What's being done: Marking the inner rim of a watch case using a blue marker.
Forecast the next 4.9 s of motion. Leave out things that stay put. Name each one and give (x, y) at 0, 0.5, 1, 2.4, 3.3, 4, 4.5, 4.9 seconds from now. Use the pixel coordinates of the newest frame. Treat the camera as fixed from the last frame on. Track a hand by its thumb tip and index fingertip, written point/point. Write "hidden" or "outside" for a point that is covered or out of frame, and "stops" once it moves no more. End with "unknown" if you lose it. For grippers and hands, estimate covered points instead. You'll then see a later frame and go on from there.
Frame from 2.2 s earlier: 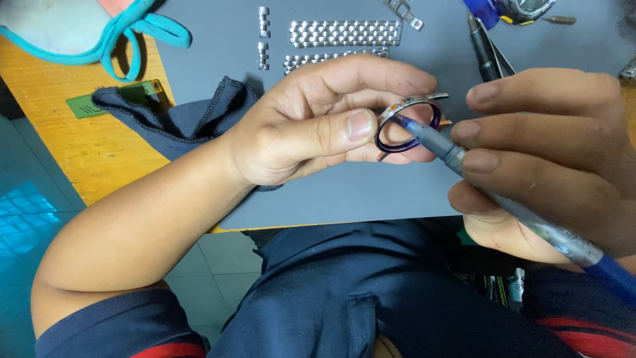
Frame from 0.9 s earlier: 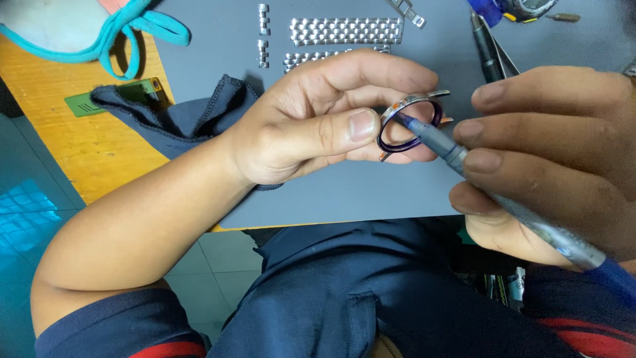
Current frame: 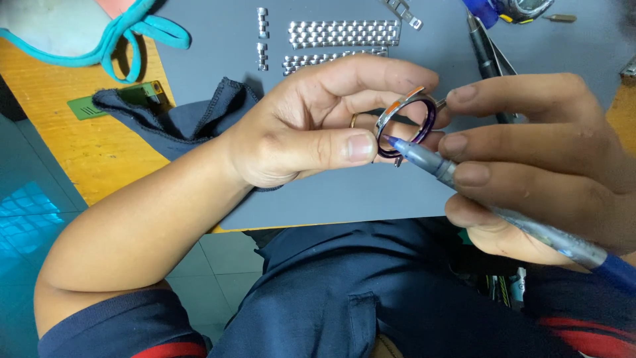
silver watch case: (405, 126) (405, 127) (406, 127) (420, 128) (421, 123) stops
blue marker pen: (517, 216) (521, 208) (517, 222) (575, 183) (543, 207) (531, 205) (526, 209) (532, 198)
left hand: (366, 153)/(417, 81) (366, 150)/(419, 82) (367, 150)/(420, 83) (387, 168)/(435, 75) (381, 161)/(422, 76) stops
right hand: (445, 205)/(466, 185) (448, 199)/(471, 172) (440, 197)/(460, 184) (508, 176)/(552, 143) (467, 201)/(483, 175) (448, 192)/(474, 169) (444, 200)/(472, 175) (453, 187)/(488, 163)

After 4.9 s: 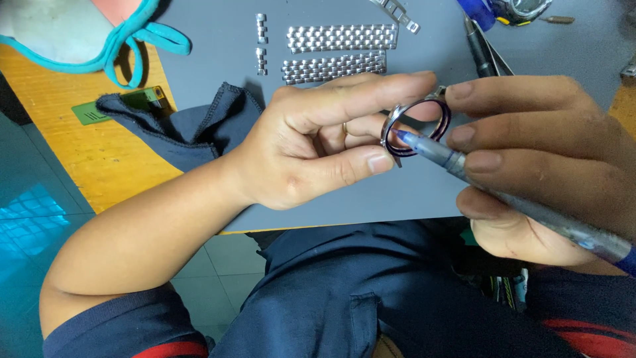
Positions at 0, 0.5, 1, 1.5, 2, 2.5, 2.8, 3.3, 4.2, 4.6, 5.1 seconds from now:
silver watch case: (416, 126) (416, 125) (416, 124) (416, 124) (417, 123) (417, 124) (416, 123) (418, 121) (418, 119) (419, 117) (409, 95)
blue marker pen: (527, 203) (522, 206) (527, 197) (525, 201) (526, 197) (526, 202) (523, 202) (531, 197) (529, 193) (523, 202) (528, 117)
left hand: (381, 163)/(418, 83) (383, 160)/(420, 82) (383, 161)/(415, 83) (382, 158)/(419, 82) (384, 159)/(417, 82) (384, 159)/(416, 84) (382, 158)/(418, 81) (383, 157)/(416, 79) (382, 156)/(415, 79) (386, 154)/(415, 75) (354, 101)/(397, 56)
right hand: (449, 190)/(482, 168) (448, 187)/(478, 171) (449, 188)/(480, 162) (450, 188)/(475, 170) (453, 186)/(486, 168) (448, 183)/(484, 168) (451, 199)/(463, 171) (465, 174)/(499, 159) (455, 188)/(490, 154) (443, 188)/(466, 163) (410, 170)/(499, 115)

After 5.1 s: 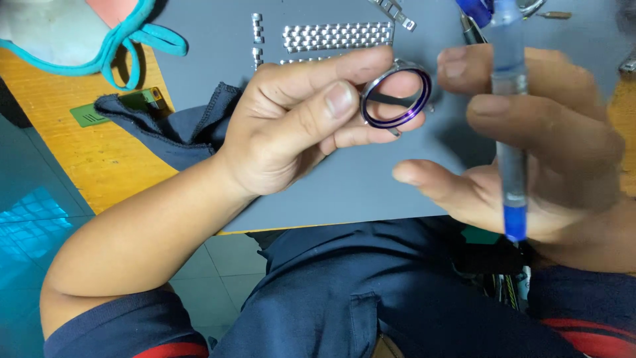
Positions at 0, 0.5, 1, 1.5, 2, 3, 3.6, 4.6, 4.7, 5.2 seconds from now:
silver watch case: (396, 95) (394, 123) (384, 115) (390, 121) (390, 120) (392, 120) (392, 116) (388, 122) stops
blue marker pen: (511, 114) (469, 116) (565, 111) (514, 192) (494, 195) (504, 199) (498, 192) (509, 188) (509, 190) (500, 204)
left hand: (343, 102)/(382, 58) (353, 131)/(380, 92) (334, 90)/(395, 60) (344, 108)/(401, 73) (345, 114)/(397, 74) (344, 120)/(393, 75) (344, 119)/(390, 69) (347, 125)/(387, 76) (349, 126)/(388, 86) (348, 128)/(379, 88)
right hand: (401, 169)/(481, 113) (393, 156)/(424, 116) (518, 156)/(557, 126) (442, 180)/(472, 153) (422, 183)/(446, 161) (432, 180)/(447, 159) (425, 182)/(448, 158) (442, 189)/(472, 154) (447, 172)/(473, 152) (434, 193)/(455, 165)

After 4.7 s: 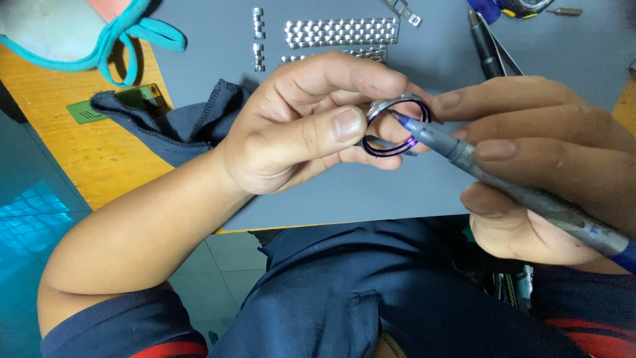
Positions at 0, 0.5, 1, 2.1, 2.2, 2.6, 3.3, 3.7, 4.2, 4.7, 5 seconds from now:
silver watch case: (396, 125) (396, 123) (393, 122) (394, 122) (396, 117) (399, 127) (408, 150) (404, 147) (399, 138) stops
blue marker pen: (523, 194) (513, 209) (506, 206) (531, 207) (554, 132) (486, 118) (502, 140) (581, 161) (532, 222) (498, 231) (496, 231)
left hand: (355, 124)/(397, 83) (353, 127)/(387, 85) (351, 118)/(386, 84) (351, 118)/(384, 89) (351, 116)/(386, 80) (361, 128)/(395, 73) (365, 186)/(406, 118) (369, 184)/(404, 113) (356, 162)/(415, 94) (350, 166)/(412, 96) (350, 164)/(409, 92)
right hand: (456, 174)/(486, 154) (442, 195)/(466, 167) (437, 195)/(458, 171) (455, 180)/(478, 168) (455, 167)/(508, 144) (392, 166)/(433, 119) (395, 170)/(455, 165) (478, 193)/(513, 180) (458, 213)/(473, 183) (429, 212)/(445, 188) (425, 211)/(439, 191)

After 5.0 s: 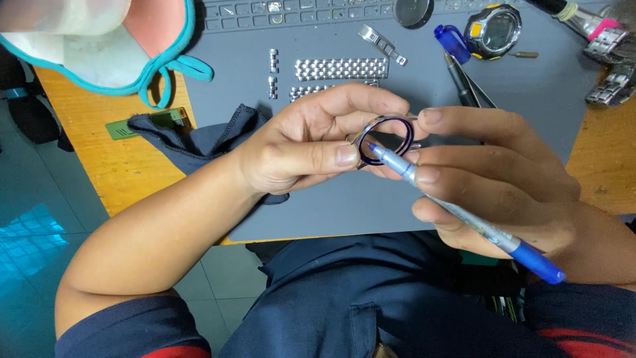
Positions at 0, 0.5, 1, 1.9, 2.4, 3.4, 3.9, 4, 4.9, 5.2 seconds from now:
silver watch case: (385, 139) (388, 140) (390, 139) (391, 139) (391, 138) (392, 139) (380, 125) (378, 125) (381, 131) (380, 132)
blue marker pen: (464, 211) (470, 209) (468, 210) (479, 208) (489, 206) (482, 209) (515, 175) (509, 181) (488, 178) (488, 179)
left hand: (349, 160)/(394, 106) (354, 158)/(398, 109) (356, 159)/(398, 109) (358, 161)/(399, 107) (360, 162)/(399, 108) (360, 163)/(400, 108) (357, 138)/(386, 88) (360, 142)/(383, 90) (368, 149)/(388, 100) (367, 150)/(386, 101)
right hand: (410, 203)/(418, 177) (413, 201)/(421, 172) (416, 201)/(420, 173) (419, 190)/(437, 167) (427, 185)/(451, 163) (419, 198)/(434, 170) (485, 170)/(494, 145) (464, 190)/(475, 159) (415, 170)/(439, 146) (418, 179)/(439, 152)

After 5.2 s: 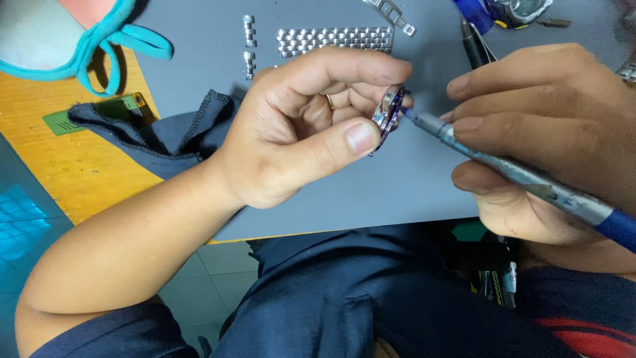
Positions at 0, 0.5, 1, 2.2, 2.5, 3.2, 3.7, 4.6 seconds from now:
silver watch case: (389, 117) (390, 116) (387, 123) (389, 125) (387, 126) (385, 128) (384, 132) (382, 139)
blue marker pen: (527, 176) (528, 174) (529, 179) (525, 189) (521, 189) (526, 190) (526, 194) (518, 204)
left hand: (371, 142)/(397, 74) (369, 143)/(399, 75) (370, 136)/(400, 80) (373, 138)/(399, 88) (373, 137)/(398, 88) (365, 119)/(400, 91) (365, 116)/(399, 99) (363, 110)/(402, 107)
right hand: (433, 173)/(462, 140) (434, 169)/(463, 134) (438, 170)/(463, 141) (430, 172)/(464, 148) (426, 175)/(458, 149) (437, 179)/(463, 145) (437, 179)/(461, 149) (443, 198)/(455, 155)

